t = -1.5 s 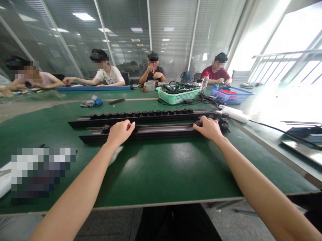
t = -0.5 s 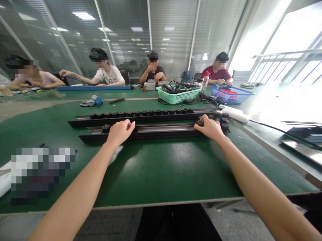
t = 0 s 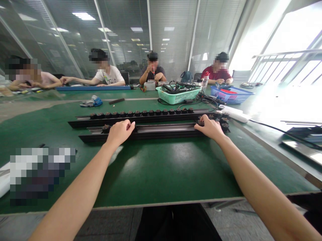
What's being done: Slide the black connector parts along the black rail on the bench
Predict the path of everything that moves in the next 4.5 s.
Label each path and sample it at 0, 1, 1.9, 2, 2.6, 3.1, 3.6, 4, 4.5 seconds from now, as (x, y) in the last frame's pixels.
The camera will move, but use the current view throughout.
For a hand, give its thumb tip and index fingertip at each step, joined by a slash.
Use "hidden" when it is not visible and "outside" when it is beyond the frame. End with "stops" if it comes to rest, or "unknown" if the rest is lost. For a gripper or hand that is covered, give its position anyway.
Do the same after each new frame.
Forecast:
black connector part: (201, 123) (202, 122) (204, 122) (204, 122) (205, 123) (205, 123) (206, 122) stops
right hand: (196, 125)/(200, 123) (197, 125)/(202, 124) (198, 124)/(205, 124) (198, 125)/(205, 124) (199, 125)/(204, 124) (199, 125)/(205, 124) (201, 125)/(207, 124) (202, 125)/(207, 124) (202, 125)/(205, 122)

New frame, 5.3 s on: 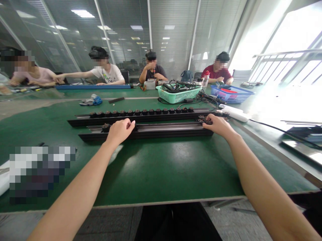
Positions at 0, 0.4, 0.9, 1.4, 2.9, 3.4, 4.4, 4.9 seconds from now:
black connector part: (209, 122) (209, 122) (210, 121) (210, 122) (213, 121) (213, 121) (217, 121) (237, 116)
right hand: (203, 124)/(206, 122) (204, 124)/(207, 122) (205, 124)/(208, 121) (205, 123)/(207, 121) (207, 123)/(212, 123) (207, 123)/(213, 123) (211, 122)/(217, 121) (231, 114)/(237, 116)

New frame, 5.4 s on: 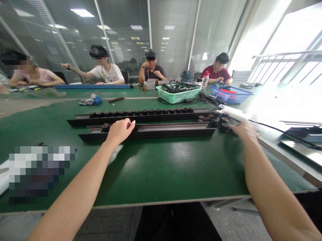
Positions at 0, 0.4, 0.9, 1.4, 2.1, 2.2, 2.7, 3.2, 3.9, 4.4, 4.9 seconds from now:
black connector part: (106, 128) (106, 128) (106, 128) hidden hidden hidden hidden hidden (121, 129) (130, 129) (134, 129)
black connector part: hidden hidden hidden (133, 127) (137, 126) (137, 127) (139, 128) (139, 128) (139, 128) (139, 128) (144, 127)
left hand: (135, 122)/(130, 129) (135, 122)/(131, 129) (136, 121)/(130, 129) (111, 118)/(109, 122) (107, 120)/(102, 125) (107, 121)/(102, 125) (109, 121)/(104, 126) (110, 123)/(106, 127) (126, 122)/(119, 126) (134, 122)/(130, 127) (136, 123)/(133, 127)
right hand: (230, 126)/(236, 126) (246, 111)/(248, 110) (154, 127)/(154, 124) (128, 128)/(134, 126) (134, 128)/(136, 126) (135, 128)/(137, 126) (139, 127)/(139, 126) (140, 126)/(139, 126) (139, 127)/(140, 126) (139, 127)/(141, 125) (142, 130)/(142, 125)

